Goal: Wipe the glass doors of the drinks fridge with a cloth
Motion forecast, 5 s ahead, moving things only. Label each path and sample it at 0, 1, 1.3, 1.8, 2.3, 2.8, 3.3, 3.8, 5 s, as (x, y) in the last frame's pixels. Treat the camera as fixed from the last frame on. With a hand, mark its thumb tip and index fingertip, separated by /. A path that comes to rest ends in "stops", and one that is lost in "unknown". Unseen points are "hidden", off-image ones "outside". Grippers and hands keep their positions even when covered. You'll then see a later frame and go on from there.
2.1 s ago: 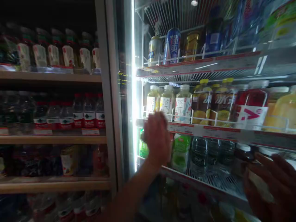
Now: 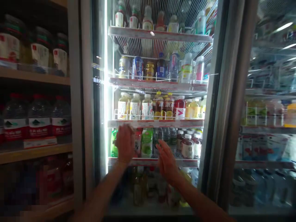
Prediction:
beige patterned cleaning cloth: (126, 132) (135, 158) (145, 191) (140, 221) (158, 213) (170, 199) (157, 192) (191, 138) (107, 179)
left hand: (131, 135)/(128, 124) (111, 155)/(118, 159) (140, 181)/(148, 183) (134, 201)/(140, 191) (146, 187)/(147, 191) (161, 212)/(157, 207) (157, 180)/(161, 187) (136, 158)/(139, 151) (84, 196)/(89, 176)
right hand: (161, 157)/(156, 145) (157, 156)/(158, 157) (153, 190)/(153, 193) (153, 206)/(144, 204) (166, 180)/(159, 177) (182, 170)/(174, 168) (163, 201)/(157, 181) (183, 151)/(180, 140) (109, 187)/(99, 176)

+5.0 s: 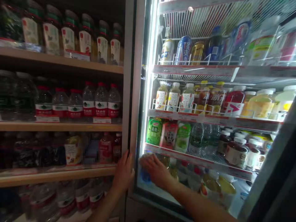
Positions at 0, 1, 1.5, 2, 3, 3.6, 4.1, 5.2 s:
beige patterned cleaning cloth: (147, 160) (208, 140) (237, 169) outside (236, 93) (154, 112) (150, 85) (177, 145)
left hand: (129, 168)/(132, 153) (175, 159)/(181, 145) (184, 157)/(192, 145) (184, 153)/(191, 142) (153, 129)/(150, 116) (137, 126)/(133, 114) unknown
right hand: (148, 168)/(141, 156) (199, 167)/(195, 153) (235, 164)/(226, 150) (265, 155)/(280, 141) (203, 110)/(205, 98) (156, 113)/(149, 100) (144, 114)/(138, 104) (176, 169)/(168, 156)

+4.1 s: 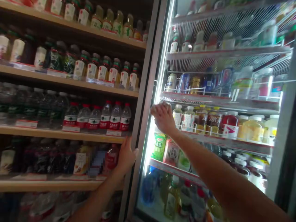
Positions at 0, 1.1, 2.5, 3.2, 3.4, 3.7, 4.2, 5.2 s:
beige patterned cleaning cloth: (160, 109) (181, 163) outside (208, 189) (202, 189) (192, 182) (175, 161) (174, 147)
right hand: (154, 132)/(149, 123) (181, 188)/(173, 174) outside/(254, 213) (202, 199)/(196, 182) (222, 216)/(215, 197) unknown

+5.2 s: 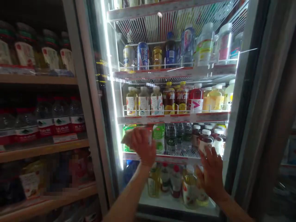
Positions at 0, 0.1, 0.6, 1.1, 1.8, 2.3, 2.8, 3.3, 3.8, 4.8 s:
beige patterned cleaning cloth: (134, 137) (172, 148) (155, 125) (122, 117) (147, 129) (112, 148) (150, 167) (135, 151) (154, 153) (169, 162)
left hand: (153, 142)/(146, 130) (177, 160)/(181, 149) (166, 138)/(170, 129) (152, 124)/(147, 113) (163, 142)/(165, 132) (132, 152)/(123, 142) (154, 182)/(160, 169) (143, 165)/(150, 157) (124, 152)/(124, 144) (137, 167)/(137, 152)
right hand: (198, 164)/(201, 152) (198, 164)/(202, 151) (193, 154)/(197, 141) (194, 150)/(199, 137) (198, 154)/(203, 140) (181, 159)/(182, 146) (181, 160)/(181, 146) (183, 162)/(182, 149) (146, 166)/(138, 158) (168, 166)/(158, 162)

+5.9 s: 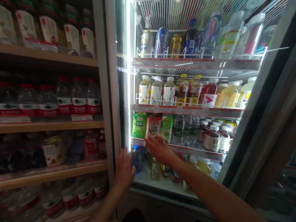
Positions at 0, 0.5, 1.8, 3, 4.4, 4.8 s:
beige patterned cleaning cloth: (155, 141) (139, 153) (227, 118) (227, 129) (199, 162) (228, 162)
left hand: (130, 166)/(132, 152) (120, 173)/(122, 157) (167, 154)/(171, 140) (159, 154)/(164, 144) (159, 161)/(166, 149) (162, 158)/(170, 148)
right hand: (153, 149)/(146, 144) (133, 155)/(127, 151) (214, 130)/(209, 120) (213, 141)/(211, 128) (198, 167)/(187, 157) (215, 166)/(211, 154)

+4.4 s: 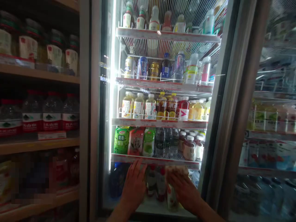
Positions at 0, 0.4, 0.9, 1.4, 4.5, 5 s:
beige patterned cleaning cloth: (177, 172) (201, 169) (182, 166) (149, 166) (190, 149) (194, 183)
left hand: (139, 177)/(146, 162) (142, 172)/(149, 161) (140, 181)/(147, 168) (118, 181)/(121, 165) unknown
right hand: (176, 178)/(167, 169) (191, 174)/(186, 163) (177, 184)/(169, 171) (148, 181)/(140, 170) (180, 172)/(177, 160) (192, 182)/(185, 169)

